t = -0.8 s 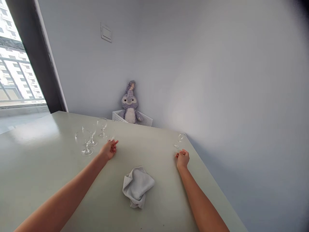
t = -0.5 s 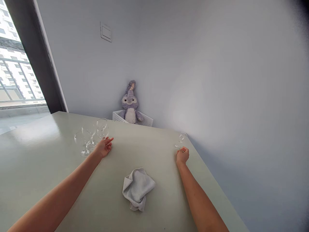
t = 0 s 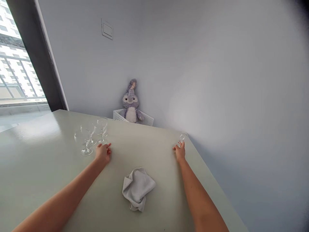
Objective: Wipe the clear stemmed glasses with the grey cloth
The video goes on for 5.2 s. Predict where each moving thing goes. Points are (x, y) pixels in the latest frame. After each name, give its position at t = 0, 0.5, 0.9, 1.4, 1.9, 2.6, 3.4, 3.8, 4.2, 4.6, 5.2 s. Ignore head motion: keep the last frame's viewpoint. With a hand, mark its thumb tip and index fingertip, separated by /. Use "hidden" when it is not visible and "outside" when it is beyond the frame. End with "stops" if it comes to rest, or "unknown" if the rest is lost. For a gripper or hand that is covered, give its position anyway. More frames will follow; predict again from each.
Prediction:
clear stemmed glass: (181, 141) (167, 143) (132, 143) (104, 144) stops
grey cloth: (138, 188) (141, 192) (141, 192) (140, 196) (136, 183) (135, 169) (135, 165) (130, 153) (157, 136) (188, 147) (151, 198)
left hand: (110, 146)/(104, 142) (144, 179)/(148, 176) (143, 182)/(147, 173) (142, 186)/(147, 174) (138, 166)/(139, 159) (133, 159)/(135, 155) (137, 208)/(146, 211) (139, 198)/(149, 201) (141, 188)/(149, 189) (140, 189)/(148, 187) (140, 195)/(148, 194)
right hand: (176, 145)/(182, 140) (164, 144)/(165, 142) (128, 146)/(128, 145) (111, 146)/(111, 142) (141, 170)/(139, 165) (135, 173)/(138, 165) (136, 160)/(135, 153) (122, 159)/(124, 148) (151, 136)/(153, 133) (182, 145)/(184, 142) (149, 231)/(145, 202)

